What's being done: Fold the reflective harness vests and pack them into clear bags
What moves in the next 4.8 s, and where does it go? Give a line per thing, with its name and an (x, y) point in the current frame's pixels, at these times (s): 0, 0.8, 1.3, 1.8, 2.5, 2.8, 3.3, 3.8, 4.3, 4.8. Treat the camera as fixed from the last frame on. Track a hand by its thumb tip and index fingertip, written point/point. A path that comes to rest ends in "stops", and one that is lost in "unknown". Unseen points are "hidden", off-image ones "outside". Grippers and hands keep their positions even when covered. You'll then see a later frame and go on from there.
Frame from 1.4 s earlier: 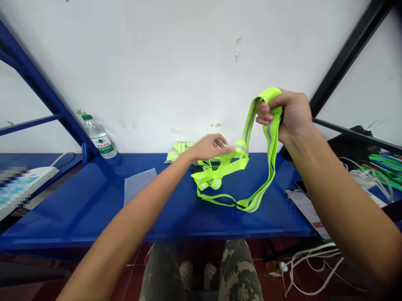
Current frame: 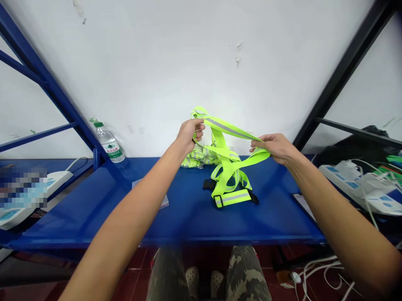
neon yellow reflective harness vest: (226, 159) (235, 143) (249, 178) (244, 183) (233, 166) (223, 168) (229, 179) (236, 177) (224, 176) (217, 165)
left hand: (204, 120)/(199, 121) (192, 121)/(188, 120) (198, 110)/(195, 118) (236, 191)/(233, 186) (208, 137)/(211, 136) (209, 105)/(206, 112) (189, 122)/(190, 115) (240, 145)/(243, 127) (196, 122)/(198, 125) unknown
right hand: (248, 144)/(255, 143) (272, 133)/(275, 131) (250, 145)/(253, 150) (239, 139)/(249, 144) (241, 163)/(244, 161) (233, 158)/(234, 143) (248, 118)/(244, 116) (237, 120)/(234, 124) (257, 185)/(264, 180) (260, 126)/(265, 129)

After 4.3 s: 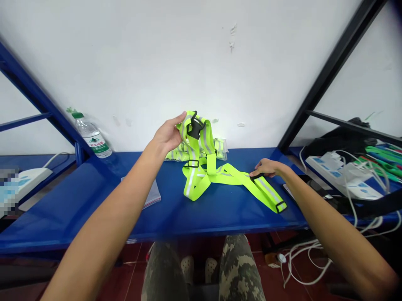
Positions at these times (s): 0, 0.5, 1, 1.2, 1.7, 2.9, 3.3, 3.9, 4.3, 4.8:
neon yellow reflective harness vest: (217, 170) (210, 159) (213, 169) (213, 169) (218, 171) (207, 173) (210, 173) (210, 175) (212, 180) (214, 185)
right hand: (249, 178)/(255, 173) (252, 119)/(258, 122) (232, 147)/(233, 150) (231, 151)/(232, 149) (234, 134)/(238, 130) (217, 180)/(215, 178) (224, 164)/(220, 164) (222, 165)/(217, 165) (227, 163)/(222, 163) (223, 164)/(221, 165)

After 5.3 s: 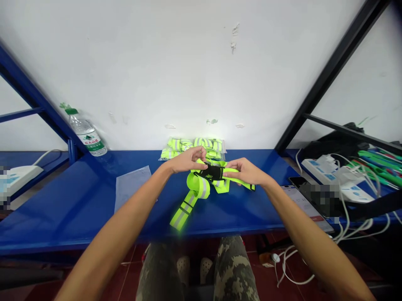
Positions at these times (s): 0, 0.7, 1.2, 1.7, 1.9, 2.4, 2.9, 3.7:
neon yellow reflective harness vest: (209, 179) (206, 161) (209, 147) (214, 137) (207, 158) (208, 166) (217, 162) (212, 158)
left hand: (211, 169)/(206, 162) (183, 135)/(163, 135) (174, 120)/(159, 115) (171, 89)/(155, 82) (187, 87)/(173, 85) (198, 108)/(196, 96) (181, 127)/(186, 117) (201, 102)/(195, 104)
right hand: (223, 175)/(225, 177) (251, 161)/(268, 162) (263, 135)/(285, 139) (284, 125)/(290, 131) (265, 161)/(263, 165) (225, 139)/(224, 138) (256, 114)/(255, 118) (186, 187)/(192, 178)

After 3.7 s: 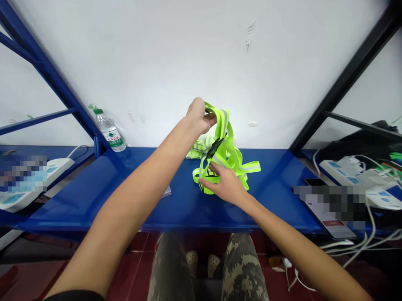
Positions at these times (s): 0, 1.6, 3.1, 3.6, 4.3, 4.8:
neon yellow reflective harness vest: (224, 155) (226, 138) (223, 152) (226, 163) (230, 117) (222, 169)
left hand: (215, 100)/(209, 102) (184, 127)/(188, 121) (188, 126)/(183, 125) (182, 135)/(181, 129) (184, 124)/(181, 123) (212, 192)/(209, 175)
right hand: (200, 181)/(205, 174) (275, 95)/(297, 83) (279, 125)/(280, 132) (287, 154)/(297, 156) (286, 134)/(276, 127) (246, 196)/(238, 174)

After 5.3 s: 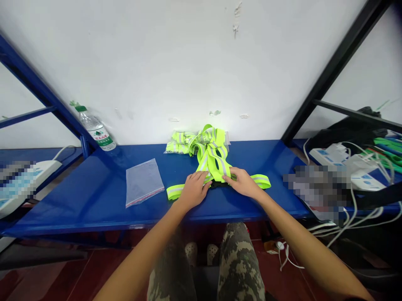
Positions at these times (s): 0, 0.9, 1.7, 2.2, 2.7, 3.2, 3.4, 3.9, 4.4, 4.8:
neon yellow reflective harness vest: (215, 164) (210, 161) (214, 159) (215, 175) (216, 97) (228, 171) (228, 171) (228, 168) (228, 119) (239, 111)
left hand: (212, 183)/(210, 173) (200, 160)/(196, 144) (189, 171)/(193, 158) (189, 215)/(190, 195) (181, 79)/(171, 87) (182, 177)/(187, 176) (203, 195)/(201, 167) (230, 190)/(218, 155) (222, 112)/(210, 110) (200, 88)/(195, 93)
right hand: (224, 176)/(225, 179) (203, 168)/(198, 167) (249, 145)/(246, 144) (251, 162)/(247, 165) (281, 87)/(263, 87) (257, 161)/(252, 160) (249, 166)/(247, 165) (233, 160)/(232, 157) (267, 88)/(270, 87) (265, 72)/(267, 76)

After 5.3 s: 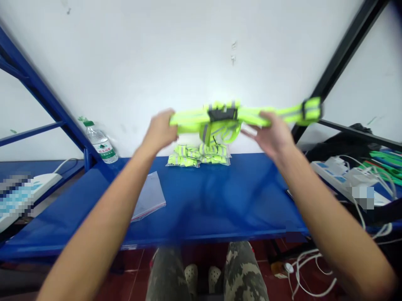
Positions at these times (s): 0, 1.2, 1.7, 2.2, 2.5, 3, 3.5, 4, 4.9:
neon yellow reflective harness vest: (224, 121) (230, 177) (223, 174) (224, 176) (222, 177) (222, 178) (221, 178) (222, 176) (231, 181)
left hand: (172, 127)/(177, 123) (227, 192)/(225, 181) (221, 185)/(219, 190) (209, 186)/(209, 182) (208, 190)/(207, 191) (204, 202)/(200, 196) (189, 186)/(186, 189) (203, 182)/(204, 187) (233, 210)/(232, 195)
right hand: (258, 113)/(258, 111) (255, 190)/(255, 181) (232, 194)/(225, 180) (223, 201)/(215, 192) (223, 201)/(216, 193) (222, 201)/(213, 192) (224, 201)/(214, 195) (226, 201)/(214, 196) (238, 203)/(232, 197)

